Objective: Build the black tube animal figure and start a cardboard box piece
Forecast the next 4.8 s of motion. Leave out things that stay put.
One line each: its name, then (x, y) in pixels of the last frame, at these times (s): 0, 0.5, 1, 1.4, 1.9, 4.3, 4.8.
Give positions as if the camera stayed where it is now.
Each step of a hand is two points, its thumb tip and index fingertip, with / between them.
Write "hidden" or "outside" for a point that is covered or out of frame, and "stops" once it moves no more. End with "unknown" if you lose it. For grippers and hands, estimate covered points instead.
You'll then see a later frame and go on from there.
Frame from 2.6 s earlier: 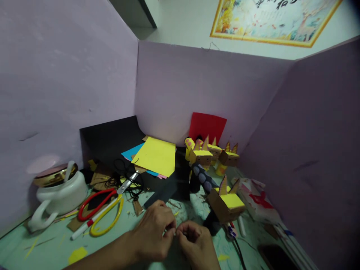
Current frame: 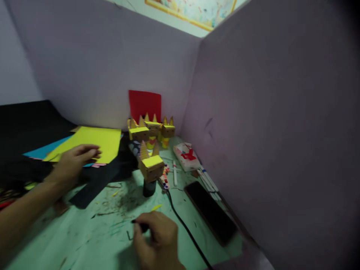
black spotted tube animal figure with cardboard head: (145, 161) (147, 161) (146, 154) (123, 175) stops
colorful patterned hot glue gun: (165, 178) (165, 178) (165, 178) (165, 178) (165, 178) hidden outside
black string tassel tail: (141, 225) (158, 194) hidden hidden hidden (190, 204) (169, 201)
left hand: (102, 149)/(104, 148) (127, 143)/(127, 145) (113, 150)/(109, 148) (84, 183)/(75, 185) (87, 194)/(78, 181) unknown
right hand: (136, 226)/(131, 225) (150, 190)/(149, 191) (169, 175)/(168, 177) (147, 178)/(150, 182) (151, 182)/(151, 185) (192, 201)/(191, 197) (166, 198)/(169, 192)

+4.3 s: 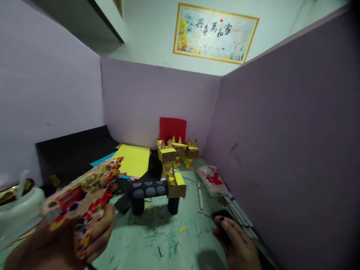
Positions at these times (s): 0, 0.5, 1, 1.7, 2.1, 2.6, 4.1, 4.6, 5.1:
colorful patterned hot glue gun: hidden (87, 195) (93, 197) (98, 195) (98, 195) (98, 196) hidden (201, 186) (198, 185)
black string tassel tail: (222, 229) (198, 222) (198, 227) (197, 229) (197, 230) (198, 231) (201, 229) (216, 239) (237, 254)
right hand: (224, 226)/(223, 222) (195, 218)/(198, 214) (196, 221)/(197, 219) (196, 221)/(195, 221) (196, 221)/(195, 222) (197, 222)/(196, 222) (199, 220)/(198, 221) unknown

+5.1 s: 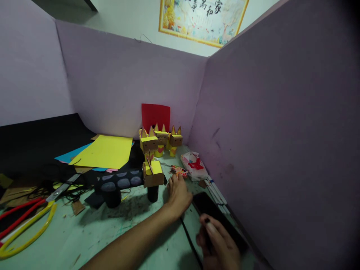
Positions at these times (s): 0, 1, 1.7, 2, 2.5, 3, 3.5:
colorful patterned hot glue gun: (179, 173) (155, 181) stops
black string tassel tail: (207, 235) (83, 245) outside outside (110, 228) stops
left hand: (186, 192)/(184, 178) (86, 238)/(87, 236) outside/(88, 263) (83, 264)/(94, 253) (106, 234)/(126, 226) (116, 225)/(116, 236) (114, 226)/(117, 236)
right hand: (204, 221)/(197, 220) (88, 244)/(103, 224) outside/(75, 265) (93, 258)/(92, 257) (119, 227)/(117, 231) (118, 228)/(115, 230) (123, 232)/(113, 230)

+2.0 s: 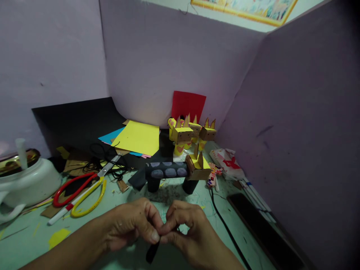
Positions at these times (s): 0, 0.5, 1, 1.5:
black string tassel tail: (153, 249) (169, 214) (166, 213) (164, 213)
left hand: (155, 244)/(162, 236) (173, 221)/(182, 215) (170, 211)/(170, 221) (167, 211)/(169, 220)
right hand: (159, 239)/(159, 238) (176, 215)/(176, 219) (173, 215)/(172, 216) (176, 218)/(168, 215)

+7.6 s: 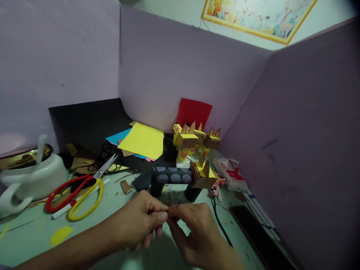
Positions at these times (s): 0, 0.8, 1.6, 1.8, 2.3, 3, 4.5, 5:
black string tassel tail: (168, 214) (151, 165) (150, 167) stops
left hand: (172, 217)/(166, 234) (151, 164)/(152, 167) (150, 165)/(150, 169) (151, 166)/(151, 170) (151, 168)/(151, 171) (150, 168)/(151, 172) stops
right hand: (172, 222)/(167, 227) (157, 165)/(154, 168) (162, 164)/(155, 165) (164, 166)/(152, 168) (163, 177)/(153, 169) (160, 183)/(155, 168) stops

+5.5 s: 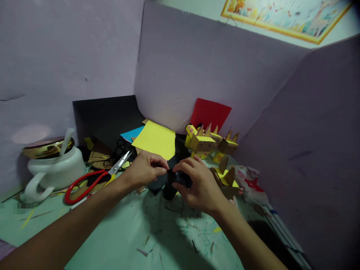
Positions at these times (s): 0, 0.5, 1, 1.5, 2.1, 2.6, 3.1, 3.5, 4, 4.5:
black spotted tube animal figure with cardboard head: (194, 181) (194, 181) (194, 181) (195, 180) (196, 182) (196, 181) (196, 181) (195, 181) (197, 181) (201, 185)
black string tassel tail: (168, 171) (168, 171) (168, 171) (169, 172) (169, 173) (167, 172) (167, 172) (166, 172) (162, 171) (159, 170)
left hand: (165, 172)/(169, 172) (166, 172)/(169, 172) (166, 171)/(169, 171) (169, 172)/(168, 173) (169, 171)/(168, 172) (166, 172)/(165, 170) (168, 172)/(166, 170) (167, 172)/(167, 172) (158, 170)/(165, 164) (149, 165)/(157, 157)
right hand: (177, 185)/(174, 173) (177, 184)/(172, 170) (177, 184)/(172, 172) (176, 184)/(174, 172) (176, 183)/(172, 173) (176, 182)/(172, 174) (176, 182)/(172, 172) (176, 182)/(171, 173) (177, 182)/(177, 173) (181, 183)/(179, 164)

